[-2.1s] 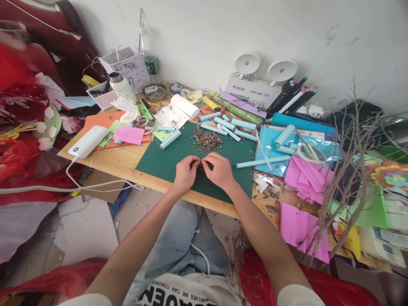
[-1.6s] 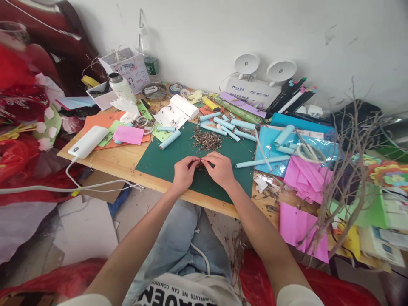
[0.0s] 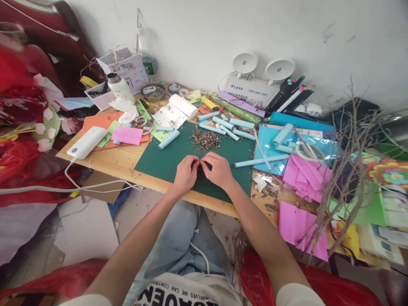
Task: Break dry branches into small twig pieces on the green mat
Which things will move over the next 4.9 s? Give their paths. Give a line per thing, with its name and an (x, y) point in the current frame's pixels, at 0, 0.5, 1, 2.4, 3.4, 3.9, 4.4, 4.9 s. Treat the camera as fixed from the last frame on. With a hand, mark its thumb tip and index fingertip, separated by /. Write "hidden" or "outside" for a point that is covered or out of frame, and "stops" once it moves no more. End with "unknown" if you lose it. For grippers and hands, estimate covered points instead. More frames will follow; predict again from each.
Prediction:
small dry brown twig: hidden hidden hidden hidden (201, 122) (203, 149) (204, 154) (203, 154)
left hand: (197, 162)/(199, 164) (197, 161)/(199, 160) (197, 163)/(199, 161) (207, 146)/(210, 142) (203, 121)/(201, 123) (200, 149)/(200, 146) (204, 156)/(203, 154) (199, 156)/(201, 158)
right hand: (203, 162)/(201, 166) (202, 161)/(199, 159) (203, 161)/(199, 163) (222, 148)/(216, 147) (223, 147)/(218, 144) (204, 156)/(205, 149) (204, 156)/(204, 154) (204, 155)/(203, 154)

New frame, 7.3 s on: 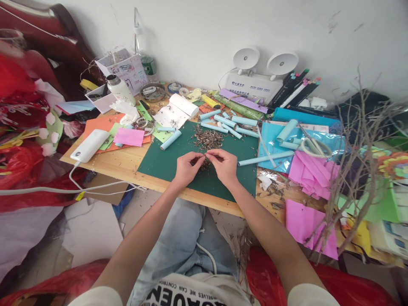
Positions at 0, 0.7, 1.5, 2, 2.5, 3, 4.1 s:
right hand: (207, 154)/(207, 154) (208, 155)/(204, 157) stops

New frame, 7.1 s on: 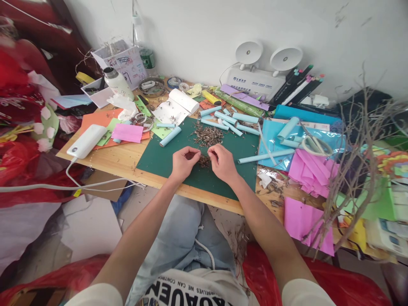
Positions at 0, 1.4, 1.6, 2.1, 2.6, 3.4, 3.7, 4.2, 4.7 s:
left hand: (202, 155)/(201, 154) (203, 154)/(203, 152) (204, 155)/(204, 154) (203, 153)/(200, 152) (205, 154)/(204, 153) (204, 154)/(205, 154) (205, 155)/(205, 156) (202, 155)/(204, 154) (193, 145)/(194, 145)

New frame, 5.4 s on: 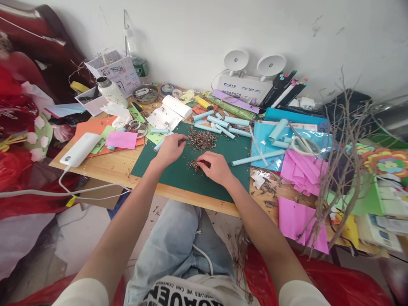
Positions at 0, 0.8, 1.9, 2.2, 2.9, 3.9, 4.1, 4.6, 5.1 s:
thin dry brown twig: hidden hidden hidden hidden (191, 129) (190, 130) (191, 129) (201, 148) (201, 153)
left hand: (184, 142)/(189, 139) (190, 133)/(194, 135) (191, 137)/(193, 135) (191, 140)/(194, 139) (187, 131)/(190, 130) (187, 132)/(191, 131) (188, 131)/(190, 129) (202, 152)/(201, 149) (201, 155)/(200, 152)
right hand: (200, 162)/(197, 164) (199, 160)/(198, 164) (205, 154)/(202, 154) (205, 155)/(201, 156) (205, 155)/(201, 156) (205, 155)/(201, 156) (205, 155)/(201, 156) (206, 152)/(203, 148) (203, 154)/(201, 153)

